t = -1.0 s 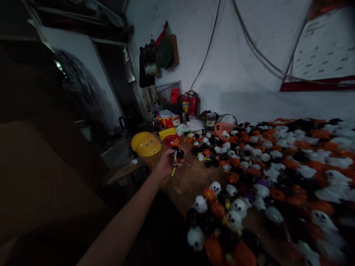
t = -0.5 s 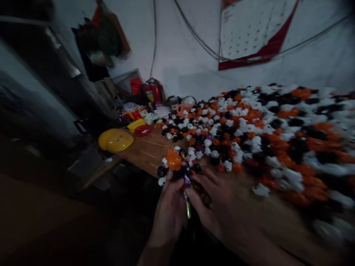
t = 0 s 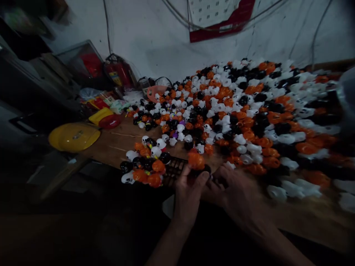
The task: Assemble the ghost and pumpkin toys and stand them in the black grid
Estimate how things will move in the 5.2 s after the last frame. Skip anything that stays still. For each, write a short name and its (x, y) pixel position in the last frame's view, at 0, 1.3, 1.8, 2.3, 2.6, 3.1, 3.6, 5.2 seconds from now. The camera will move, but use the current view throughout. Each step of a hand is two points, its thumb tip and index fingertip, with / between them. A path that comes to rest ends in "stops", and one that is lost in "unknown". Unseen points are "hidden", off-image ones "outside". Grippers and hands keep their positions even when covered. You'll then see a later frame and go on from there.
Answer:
orange pumpkin toy on a stick: (196, 160) (196, 155) (197, 151) (199, 147) (190, 138) (191, 144) (190, 144) (171, 146)
black toy with yellow stick: hidden (190, 180) (177, 170) (164, 161) (164, 140) (167, 143) (170, 143) hidden
right hand: (210, 175)/(216, 183) (201, 170)/(197, 171) unknown

